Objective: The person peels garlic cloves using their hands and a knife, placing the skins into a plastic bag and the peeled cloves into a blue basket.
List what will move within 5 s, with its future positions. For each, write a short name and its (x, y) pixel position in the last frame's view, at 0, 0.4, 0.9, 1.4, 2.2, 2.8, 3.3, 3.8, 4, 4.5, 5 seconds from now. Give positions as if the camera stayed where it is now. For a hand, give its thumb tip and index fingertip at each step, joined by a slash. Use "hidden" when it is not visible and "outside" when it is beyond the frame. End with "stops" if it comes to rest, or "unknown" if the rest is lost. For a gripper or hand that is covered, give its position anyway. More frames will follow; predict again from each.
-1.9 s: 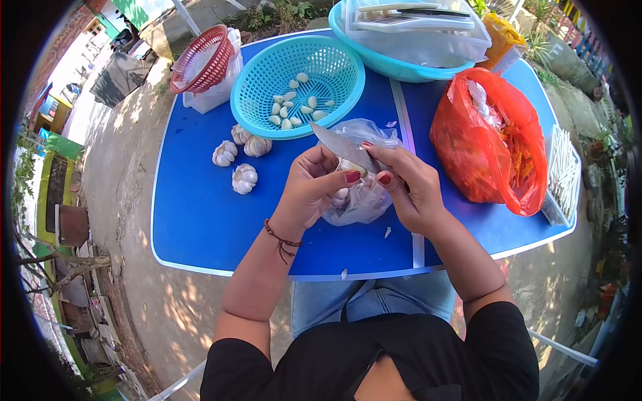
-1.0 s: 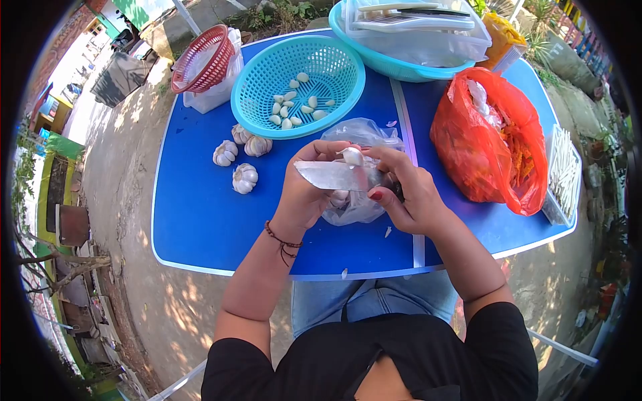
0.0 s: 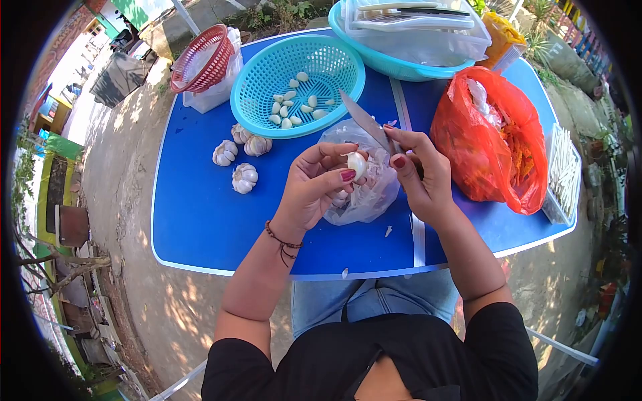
kitchen knife with wooden handle: (388, 144) (367, 175) (367, 169) (367, 163) (382, 147) (369, 168) (368, 164) (371, 151) (370, 150) (368, 170) (372, 156)
plump garlic clove: (356, 164) (351, 150) (349, 146) (350, 145) (350, 153) stops
left hand: (347, 173)/(351, 146) (340, 168)/(343, 132) (339, 165)/(336, 130) (343, 166)/(340, 132) (343, 165)/(343, 134) (343, 170)/(346, 138) (341, 166)/(346, 140) (342, 165)/(348, 143) (344, 166)/(349, 145) (344, 163)/(346, 141) (342, 165)/(343, 144)
right hand: (390, 162)/(387, 134) (374, 187)/(364, 146) (376, 179)/(361, 145) (376, 175)/(363, 141) (389, 162)/(377, 130) (378, 179)/(362, 144) (381, 173)/(362, 146) (383, 165)/(367, 134) (382, 162)/(367, 134) (379, 176)/(363, 144) (383, 168)/(361, 143)

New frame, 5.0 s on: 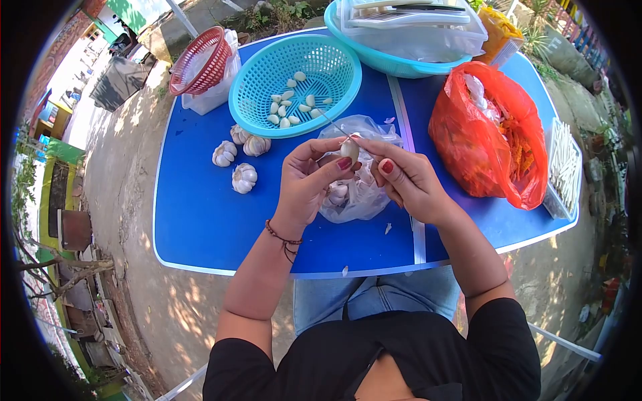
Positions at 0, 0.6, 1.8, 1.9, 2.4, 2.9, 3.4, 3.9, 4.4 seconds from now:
kitchen knife with wooden handle: (369, 153) (368, 151) (371, 159) (374, 159) (374, 158) (396, 135) (369, 154) stops
right hand: (380, 165)/(359, 141) (381, 163)/(363, 139) (386, 161)/(359, 150) (391, 156)/(363, 153) (390, 152)/(363, 158) (406, 129)/(384, 128) (380, 155)/(367, 142) (384, 158)/(360, 141) (381, 160)/(358, 142)

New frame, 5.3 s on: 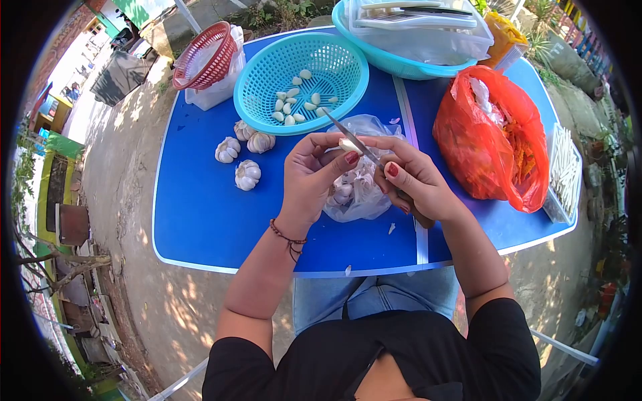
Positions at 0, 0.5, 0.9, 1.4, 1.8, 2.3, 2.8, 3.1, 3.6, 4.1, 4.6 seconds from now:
kitchen knife with wooden handle: (375, 159) (375, 158) (387, 148) (377, 156) (376, 159) (378, 156) (382, 153) (392, 141) (383, 150) (380, 155) (375, 157)
right hand: (390, 163)/(364, 144) (388, 162)/(363, 143) (395, 151)/(374, 129) (388, 162)/(366, 139) (386, 167)/(364, 145) (385, 166)/(366, 142) (391, 154)/(370, 137) (401, 141)/(381, 126) (391, 152)/(377, 150) (388, 157)/(379, 153) (385, 162)/(368, 143)

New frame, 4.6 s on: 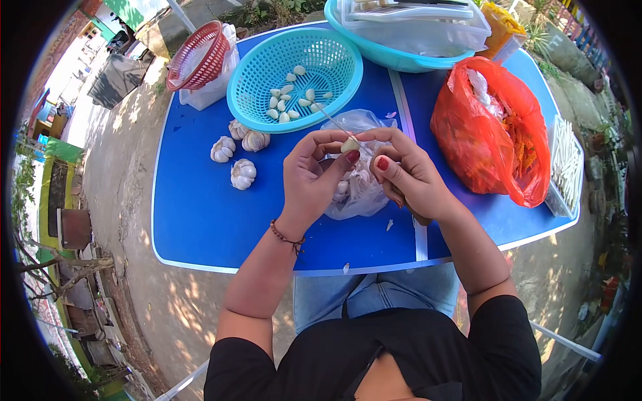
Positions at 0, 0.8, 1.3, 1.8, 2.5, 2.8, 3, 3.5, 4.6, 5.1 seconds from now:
kitchen knife with wooden handle: (369, 153) (371, 154) (370, 153) (378, 146) (365, 155) (330, 113) (328, 104) (360, 153) (392, 154) (374, 162)
plump garlic clove: (350, 145) (343, 135) (342, 137) (344, 135) (338, 143) (293, 90) (292, 97) (290, 113) stops
slim garlic clove: hidden hidden hidden hidden hidden hidden hidden hidden (375, 157) (368, 145)
partial garlic bulb: (339, 189) (339, 189) (339, 189) (339, 189) (339, 189) (339, 189) (339, 189) (333, 183) (342, 169) (341, 180)
left hand: (353, 157)/(347, 137) (333, 142)/(336, 118) (331, 141)/(339, 118) (336, 145)/(337, 118) (341, 155)/(334, 138) (308, 109)/(300, 92) (291, 100)/(282, 78) (335, 199)/(333, 178) (344, 172)/(351, 163) (361, 179)/(368, 152)
right hand: (379, 158)/(362, 139) (382, 160)/(358, 133) (380, 159)/(358, 136) (388, 147)/(365, 134) (371, 154)/(350, 133) (327, 104)/(316, 92) (319, 90)/(312, 78) (368, 158)/(355, 142) (381, 167)/(383, 152) (390, 176)/(377, 151)

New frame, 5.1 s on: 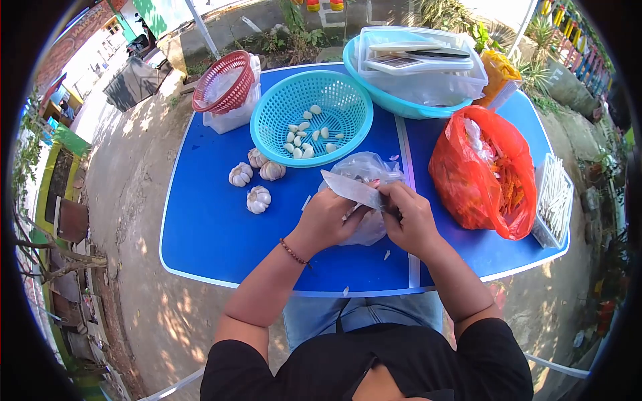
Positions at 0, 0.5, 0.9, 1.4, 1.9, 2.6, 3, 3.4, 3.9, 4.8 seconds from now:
kitchen knife with wooden handle: (377, 199) (382, 192) (364, 205) (364, 204) (371, 191) (391, 169) (366, 204) (365, 203) (367, 193) (372, 204)
slim garlic clove: (373, 184) (356, 187) (355, 183) (355, 182) (357, 192) (360, 194) (357, 185) (355, 184) (356, 192) (355, 181)
left hand: (365, 213)/(373, 190) (356, 197)/(358, 185) (343, 187)/(357, 169) (347, 198)/(358, 170) (352, 197)/(360, 184) (356, 199)/(365, 179) (352, 196)/(352, 174) (352, 198)/(352, 176) (352, 198)/(355, 180) (349, 192)/(348, 171)
right hand: (390, 211)/(380, 190) (379, 210)/(379, 179) (369, 220)/(366, 188) (369, 217)/(363, 188) (379, 206)/(370, 183) (395, 183)/(393, 164) (373, 216)/(371, 184) (372, 217)/(369, 185) (376, 207)/(371, 182) (376, 211)/(374, 183)

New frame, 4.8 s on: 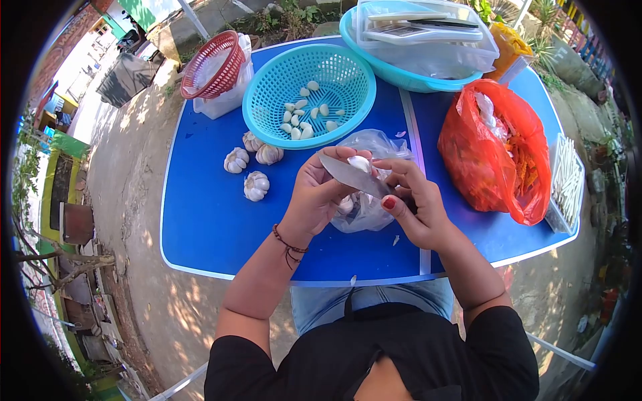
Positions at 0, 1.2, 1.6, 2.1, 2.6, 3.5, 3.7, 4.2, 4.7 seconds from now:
kitchen knife with wooden handle: (379, 188) (372, 187) (379, 175) (393, 167) (374, 180) (384, 172) (406, 155) (380, 185) (381, 173)
slim garlic clove: (359, 163) (358, 173) (357, 165) (358, 169) (357, 171) (364, 176) (370, 186) (364, 169) (360, 177)
left hand: (353, 176)/(351, 151) (354, 186)/(358, 161) (349, 171)/(355, 151) (351, 176)/(355, 153) (350, 180)/(350, 157) (357, 185)/(360, 162) (360, 193)/(366, 170) (348, 177)/(358, 156) (345, 177)/(357, 167)
right hand: (384, 197)/(381, 165) (385, 198)/(370, 175) (392, 186)/(373, 169) (402, 176)/(389, 161) (384, 194)/(373, 165) (393, 184)/(382, 157) (411, 166)/(398, 143) (386, 194)/(376, 159) (390, 186)/(381, 159)

